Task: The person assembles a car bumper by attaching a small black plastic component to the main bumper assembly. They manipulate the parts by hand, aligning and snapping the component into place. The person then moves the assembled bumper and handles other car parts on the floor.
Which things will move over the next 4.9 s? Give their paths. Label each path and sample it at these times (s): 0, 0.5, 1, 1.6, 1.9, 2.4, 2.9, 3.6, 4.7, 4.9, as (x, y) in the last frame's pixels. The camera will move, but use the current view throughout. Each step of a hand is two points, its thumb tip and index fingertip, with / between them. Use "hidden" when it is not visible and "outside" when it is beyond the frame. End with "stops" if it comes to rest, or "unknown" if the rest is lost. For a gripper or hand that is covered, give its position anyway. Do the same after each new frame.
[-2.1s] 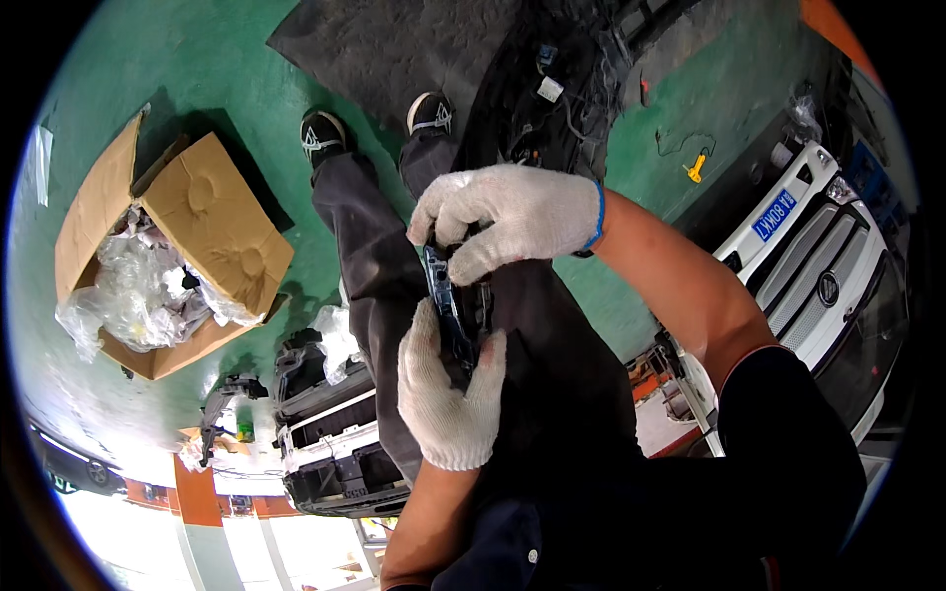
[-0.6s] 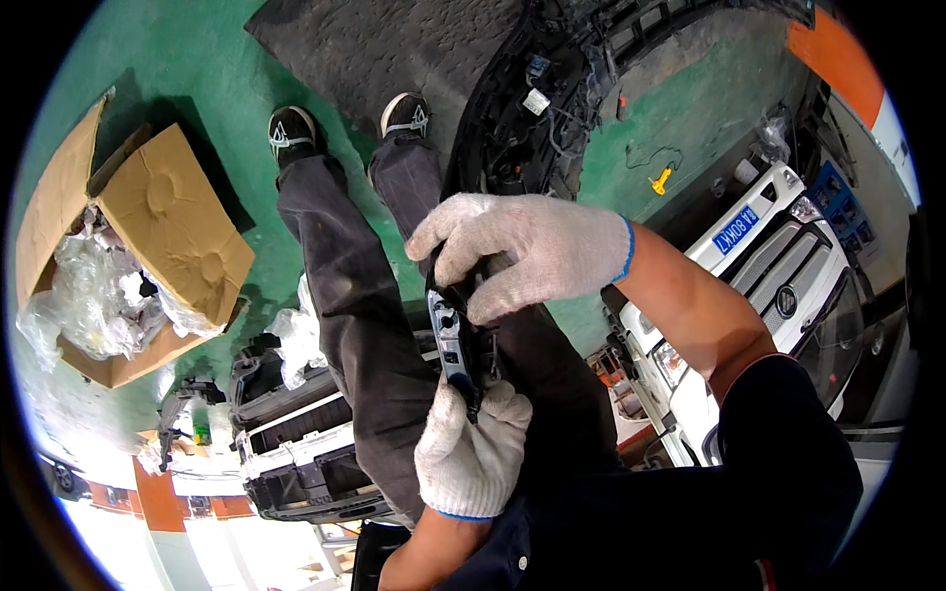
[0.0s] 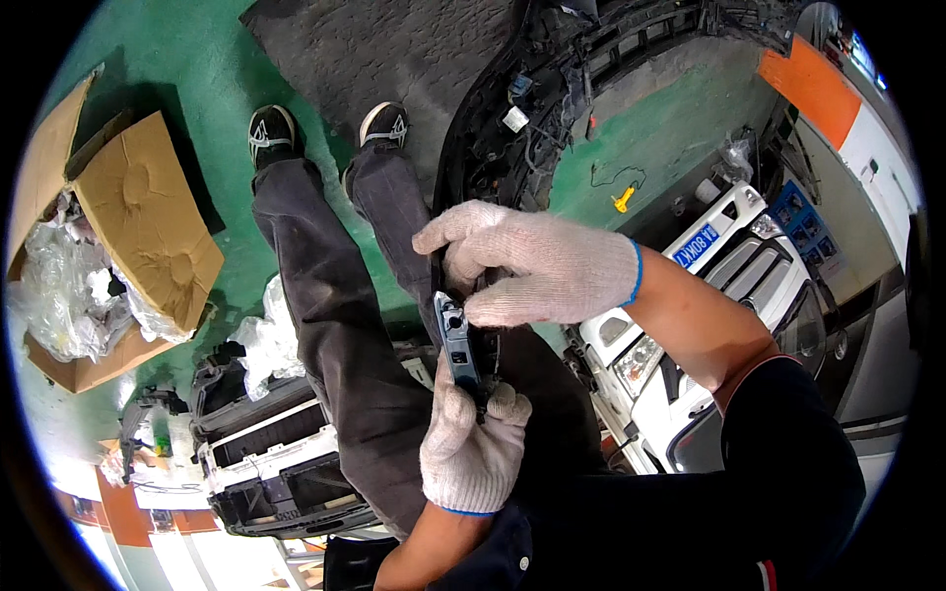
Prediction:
black car bumper: (510, 126) (492, 123) (470, 116) (459, 108) (513, 109) (539, 170) (510, 186) (505, 189) (497, 188) (495, 188)
left hand: (454, 398)/(465, 342) (457, 390)/(466, 333) (453, 383)/(462, 329) (432, 380)/(452, 323) (414, 381)/(435, 344) (367, 375)/(385, 353) (414, 367)/(334, 301) (426, 350)/(323, 296) (387, 360)/(315, 300) (385, 365)/(316, 308)
right hand: (471, 319)/(473, 294) (449, 342)/(482, 300) (442, 330)/(456, 302) (426, 278)/(433, 264) (431, 238)/(430, 234) (410, 297)/(383, 234) (400, 341)/(350, 240) (377, 344)/(327, 251) (393, 354)/(316, 280) (392, 358)/(324, 285)

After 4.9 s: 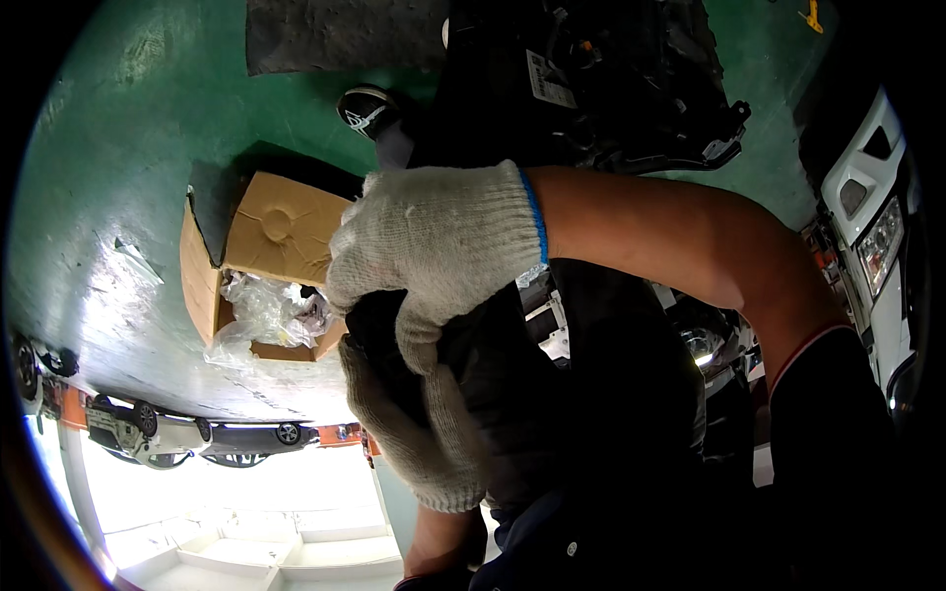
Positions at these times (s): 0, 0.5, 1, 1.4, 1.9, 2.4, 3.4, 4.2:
black car bumper: (550, 80) (547, 76) (538, 93) (533, 102) (532, 102) (531, 100) (534, 101) (534, 112)
left hand: (421, 377)/(344, 341) (418, 378)/(342, 336) (422, 390)/(373, 320) (445, 395)/(379, 354) (458, 392)/(363, 365) (434, 383)/(367, 353) (422, 373)/(399, 325) (342, 346)/(371, 328)
right hand: (423, 372)/(355, 311) (415, 370)/(343, 307) (456, 363)/(423, 320) (446, 398)/(427, 355) (452, 395)/(433, 348) (455, 373)/(465, 352) (458, 377)/(436, 345) (417, 347)/(390, 353)

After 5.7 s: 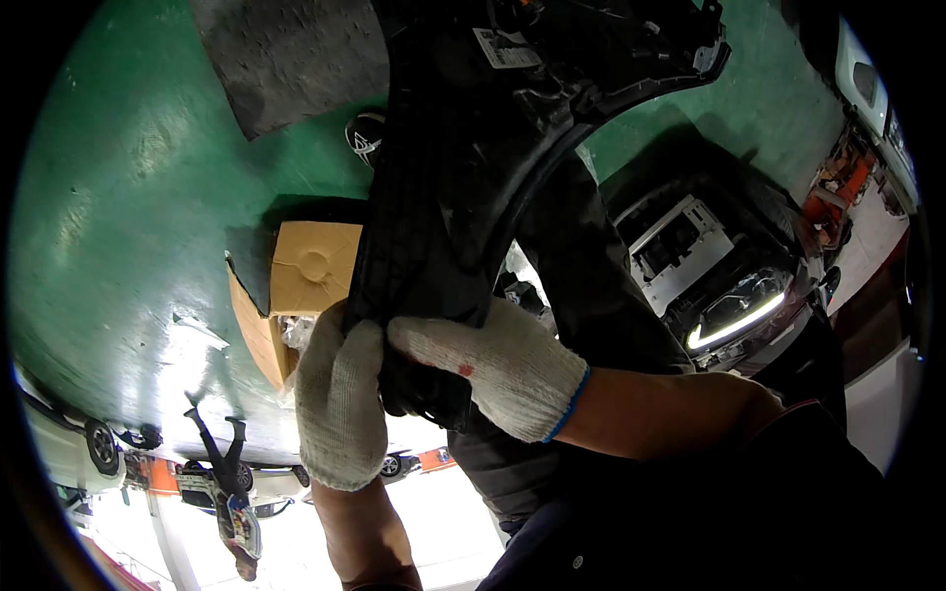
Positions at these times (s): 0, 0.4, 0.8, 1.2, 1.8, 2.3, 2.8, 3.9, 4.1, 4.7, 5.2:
black car bumper: (488, 89) (488, 80) (474, 83) (477, 82) (469, 106) (476, 118) (468, 95) (533, 69) (543, 95) (556, 105) (563, 95)
left hand: (376, 335)/(375, 306) (391, 372)/(388, 290) (405, 395)/(374, 295) (427, 389)/(374, 291) (411, 391)/(371, 309) (452, 407)/(424, 313) (448, 403)/(409, 291) (401, 364)/(366, 317) (396, 365)/(350, 309) (299, 346)/(260, 321) (321, 343)/(296, 309)
right hand: (401, 334)/(392, 334) (404, 318)/(397, 333) (407, 341)/(394, 338) (412, 330)/(394, 340) (392, 327)/(382, 335) (440, 354)/(411, 343) (441, 338)/(425, 342) (437, 331)/(403, 313) (426, 309)/(400, 298) (410, 347)/(399, 319) (407, 329)/(384, 310)

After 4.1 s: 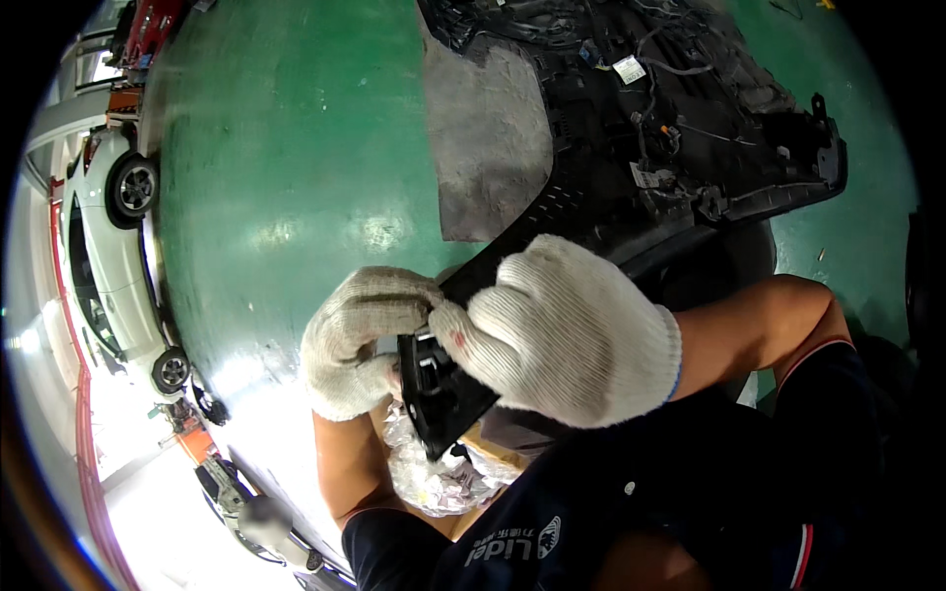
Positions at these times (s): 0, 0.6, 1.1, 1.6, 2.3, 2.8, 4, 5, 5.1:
black car bumper: (628, 148) (653, 171) (658, 162) (623, 157) (593, 166) (590, 164) (593, 164) (597, 160) (598, 159)
left hand: (426, 386)/(421, 312) (363, 324)/(350, 277) (379, 323)/(381, 285) (435, 393)/(432, 327) (454, 381)/(451, 342) (435, 425)/(433, 351) (453, 401)/(448, 352) (502, 418)/(458, 379) (503, 418)/(458, 379)
right hand: (489, 356)/(468, 326) (448, 371)/(449, 320) (459, 362)/(438, 297) (486, 368)/(475, 346) (483, 379)/(474, 364) (483, 378)/(477, 357) (496, 372)/(485, 354) (510, 369)/(480, 346) (513, 368)/(484, 347)

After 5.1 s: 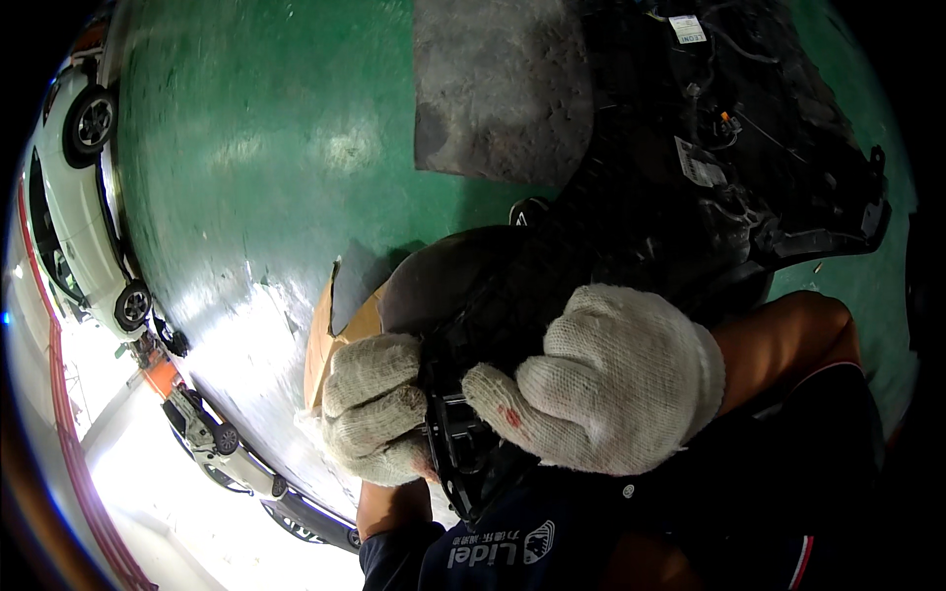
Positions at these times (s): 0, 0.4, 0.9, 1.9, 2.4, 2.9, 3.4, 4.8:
black car bumper: (677, 145) (674, 150) (676, 154) (676, 153) (682, 148) (691, 145) (687, 150) (736, 204)
left hand: (497, 461)/(443, 413) (494, 458)/(445, 401) (451, 455)/(435, 372) (422, 408)/(438, 374) (357, 423)/(377, 374) (352, 408)/(338, 346) (361, 387)/(338, 331) (353, 449)/(342, 307)
right hand: (516, 409)/(482, 384) (530, 456)/(472, 390) (536, 450)/(473, 384) (529, 463)/(479, 382) (529, 454)/(471, 382) (531, 488)/(474, 381) (527, 444)/(472, 376) (519, 428)/(444, 358)

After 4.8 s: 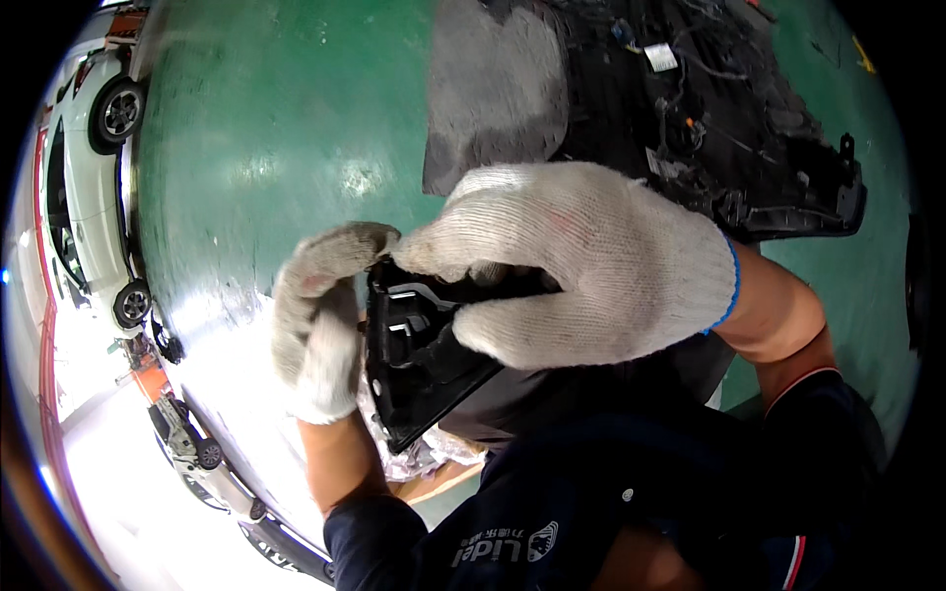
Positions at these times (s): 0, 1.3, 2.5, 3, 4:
black car bumper: (650, 136) (684, 125) (630, 125) (615, 119) (636, 123)
left hand: (331, 343)/(346, 239) (392, 333)/(391, 318) (421, 350)/(406, 333) (436, 355)/(416, 331) (403, 356)/(398, 335)
right hand: (484, 336)/(423, 266) (505, 370)/(446, 273) (506, 380)/(453, 291) (482, 382)/(433, 269) (489, 360)/(447, 290)

